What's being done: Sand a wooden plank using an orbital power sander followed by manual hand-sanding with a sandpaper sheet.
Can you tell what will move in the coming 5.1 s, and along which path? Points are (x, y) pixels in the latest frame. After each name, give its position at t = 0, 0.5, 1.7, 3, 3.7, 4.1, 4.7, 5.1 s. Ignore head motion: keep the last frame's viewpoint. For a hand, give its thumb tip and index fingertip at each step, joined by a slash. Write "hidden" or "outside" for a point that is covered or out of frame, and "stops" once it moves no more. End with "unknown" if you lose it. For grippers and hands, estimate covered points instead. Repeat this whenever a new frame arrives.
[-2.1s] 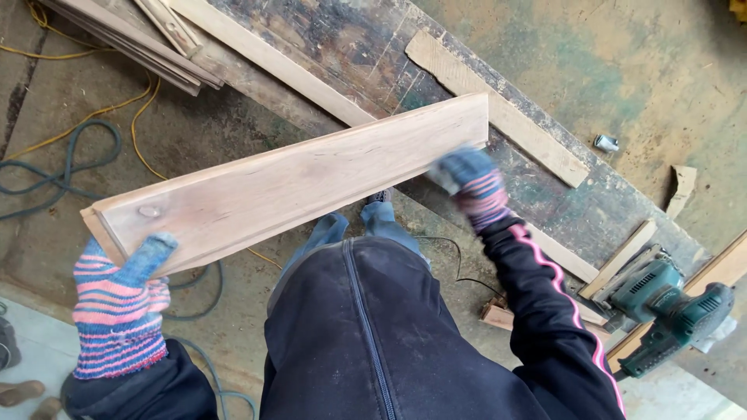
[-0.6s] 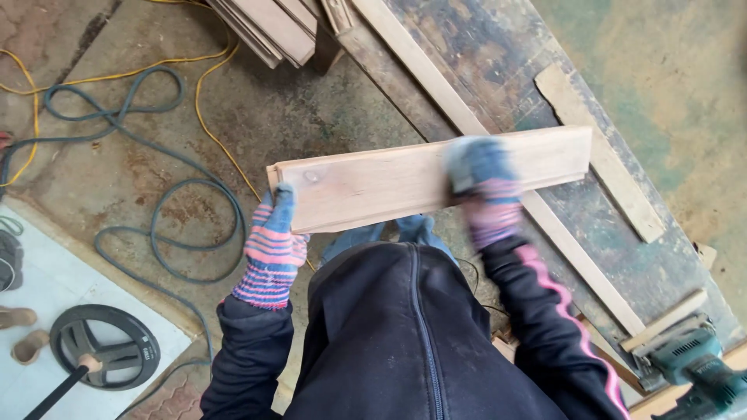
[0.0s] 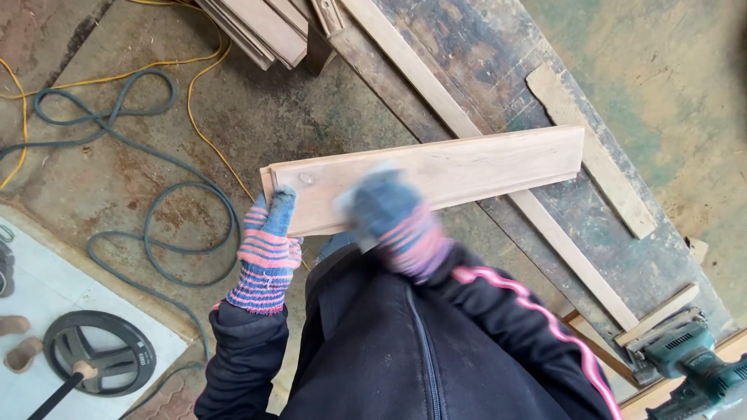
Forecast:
wide pale wooden plank with a knot: (425, 177) (418, 177) (408, 176) (391, 179) (482, 143) (516, 155) (535, 151) (533, 149)
folded sandpaper sheet: (364, 203) (347, 211) (390, 164) (448, 199) (609, 223) (629, 197) (590, 192) (590, 191)
left hand: (297, 225)/(282, 195) (284, 213)/(283, 192) (276, 205)/(265, 181) (260, 199)/(244, 174) (356, 127)/(318, 95) (527, 160)/(543, 125) (537, 160)/(557, 129) (538, 158)/(557, 128)
right hand: (383, 222)/(368, 203) (356, 231)/(346, 211) (397, 183)/(385, 167) (466, 204)/(461, 194) (603, 222)/(611, 217) (611, 204)/(630, 191) (578, 194)/(587, 186) (577, 194)/(588, 186)

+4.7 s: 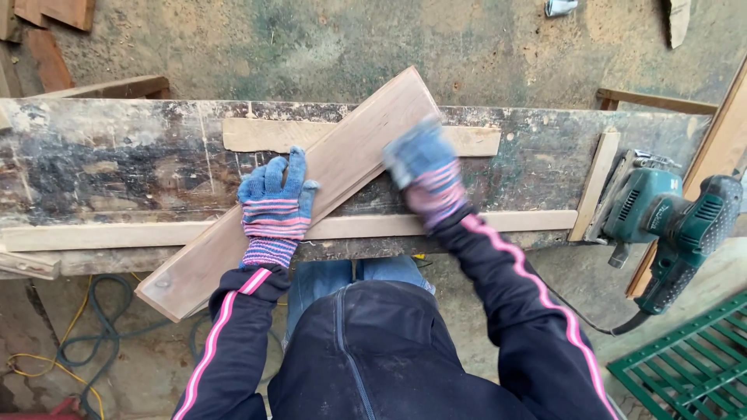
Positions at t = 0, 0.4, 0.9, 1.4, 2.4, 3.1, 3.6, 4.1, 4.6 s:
wide pale wooden plank with a knot: (298, 191) (293, 193) (289, 198) (288, 199) (282, 205) (278, 208) (278, 217) (263, 223) (263, 218)
folded sandpaper sheet: (405, 155) (403, 155) (379, 175) (436, 125) (394, 112) (330, 203) (270, 197) (285, 181) (283, 188)
left hand: (315, 188)/(296, 150) (314, 187)/(294, 150) (311, 190)/(293, 153) (314, 189)/(295, 153) (303, 191)/(288, 156) (302, 193)/(285, 157) (282, 254)/(234, 214) (280, 265)/(227, 210) (281, 267)/(224, 209)
right hand: (395, 168)/(393, 156) (394, 169)/(394, 156) (384, 185)/(374, 174) (423, 149)/(420, 139) (397, 131)/(383, 117) (342, 216)/(322, 202) (294, 213)/(267, 193) (305, 184)/(284, 169) (307, 186)/(292, 171)

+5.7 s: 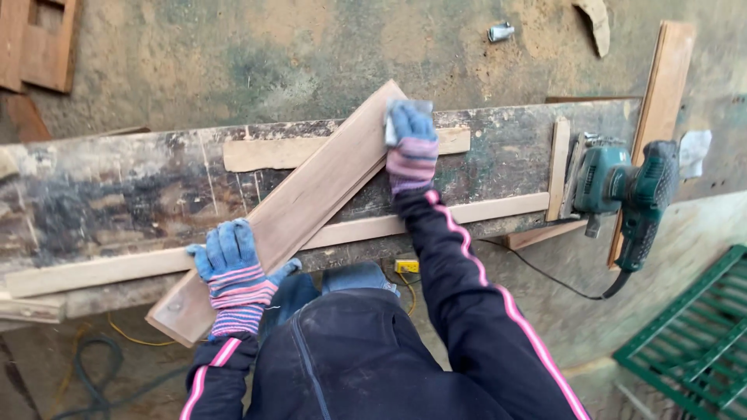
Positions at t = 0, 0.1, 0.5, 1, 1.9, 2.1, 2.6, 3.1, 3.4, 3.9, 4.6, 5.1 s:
wide pale wooden plank with a knot: (289, 212) (293, 204) (293, 193) (294, 195) (298, 200) (295, 200) (291, 206) (285, 212) (278, 212) (279, 209) (272, 209) (271, 211)
folded sandpaper sheet: (405, 119) (401, 109) (396, 100) (403, 95) (423, 124) (351, 193) (293, 248) (288, 254) (378, 167) (407, 135) (395, 101) (380, 87)
left hand: (299, 270)/(240, 218) (298, 266)/(238, 217) (296, 260)/(236, 215) (299, 263)/(235, 217) (295, 264)/(239, 218) (295, 265)/(238, 218) (290, 268)/(239, 220) (284, 266)/(236, 221) (287, 272)/(231, 219) (287, 272)/(229, 218) stops
right hand: (386, 133)/(383, 110) (385, 133)/(386, 105) (379, 120)/(382, 93) (389, 117)/(390, 89) (403, 151)/(400, 141) (357, 208)/(344, 196) (299, 269)/(279, 256) (296, 263)/(288, 250) (365, 185)/(359, 182) (400, 150)/(397, 148) (377, 131)/(370, 112) (360, 120)/(354, 106)

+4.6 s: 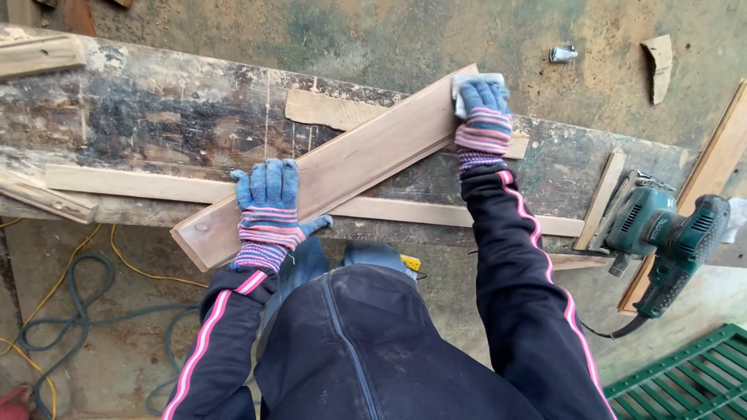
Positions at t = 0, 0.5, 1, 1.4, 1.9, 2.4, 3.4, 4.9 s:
wide pale wooden plank with a knot: (334, 167) (331, 169) (327, 181) (320, 184) (320, 186) (324, 185) (358, 182) (331, 168)
folded sandpaper sheet: (476, 91) (466, 73) (425, 106) (442, 98) (436, 115) (467, 91) (532, 125) (555, 187)
left hand: (329, 228)/(290, 161) (331, 228)/(290, 160) (331, 233)/(290, 165) (329, 234)/(289, 163) (330, 233)/(290, 163) (333, 233)/(289, 161) (352, 222)/(304, 149) (340, 200)/(360, 206)
right hand: (449, 117)/(447, 96) (437, 101)/(434, 86) (403, 129)/(393, 108) (419, 124)/(413, 97) (425, 143)/(421, 116) (450, 113)/(448, 99) (529, 134)/(529, 128) (559, 183)/(563, 170)

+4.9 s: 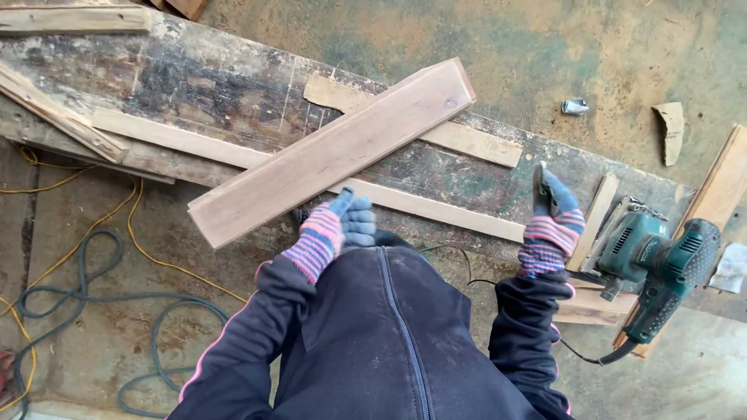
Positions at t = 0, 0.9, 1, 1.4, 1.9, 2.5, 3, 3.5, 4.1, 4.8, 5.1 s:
folded sandpaper sheet: (542, 189) (432, 102) (430, 113) (471, 95) (470, 92) (409, 124) (385, 137) (398, 151) (346, 160) (459, 92) (365, 147)
left hand: (338, 181)/(356, 193) (314, 159)/(292, 128) stops
right hand: (545, 186)/(549, 173) (417, 122)/(412, 104) (414, 130)/(411, 111) (452, 111)/(450, 100) (450, 108)/(448, 100) (402, 138)/(402, 115) (381, 155)/(377, 128) (408, 159)/(397, 138) (352, 171)/(345, 151) (432, 115)/(431, 96) (373, 161)/(366, 137)

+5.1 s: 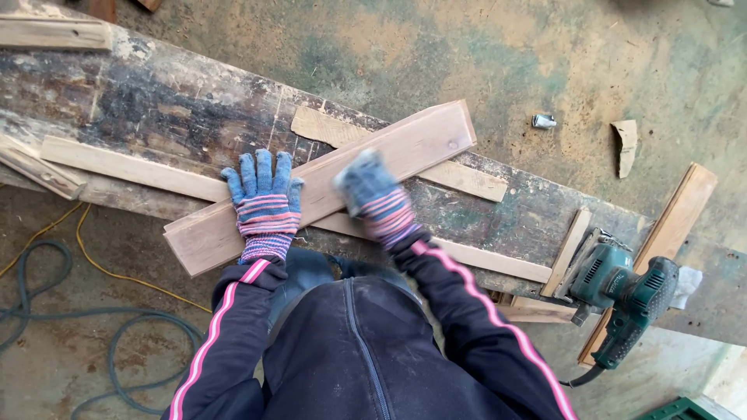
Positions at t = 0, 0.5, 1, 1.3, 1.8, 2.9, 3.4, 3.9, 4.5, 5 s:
wide pale wooden plank with a knot: (323, 186) (320, 183) (328, 163) (321, 165) (323, 161) (322, 155) (318, 153) stops
folded sandpaper sheet: (357, 176) (345, 186) (327, 175) (426, 122) (353, 152) (312, 154) (314, 134) (336, 120) (416, 84) (417, 87)
left hand: (301, 183)/(282, 154) (297, 187)/(279, 153) (288, 195)/(288, 155) (282, 191)/(282, 148) (278, 189)/(276, 146) (281, 183)/(270, 138) (279, 185)/(260, 135) (278, 183)/(257, 132) (277, 181)/(254, 130) (276, 178)/(254, 126)
right hand: (365, 190)/(358, 165) (350, 200)/(341, 173) (315, 182)/(332, 154) (407, 120)/(406, 117) (346, 148)/(358, 137) (307, 160)/(310, 132) (323, 137)/(320, 122) (331, 130)/(327, 110) (385, 108)/(386, 91) (386, 108)/(387, 95)

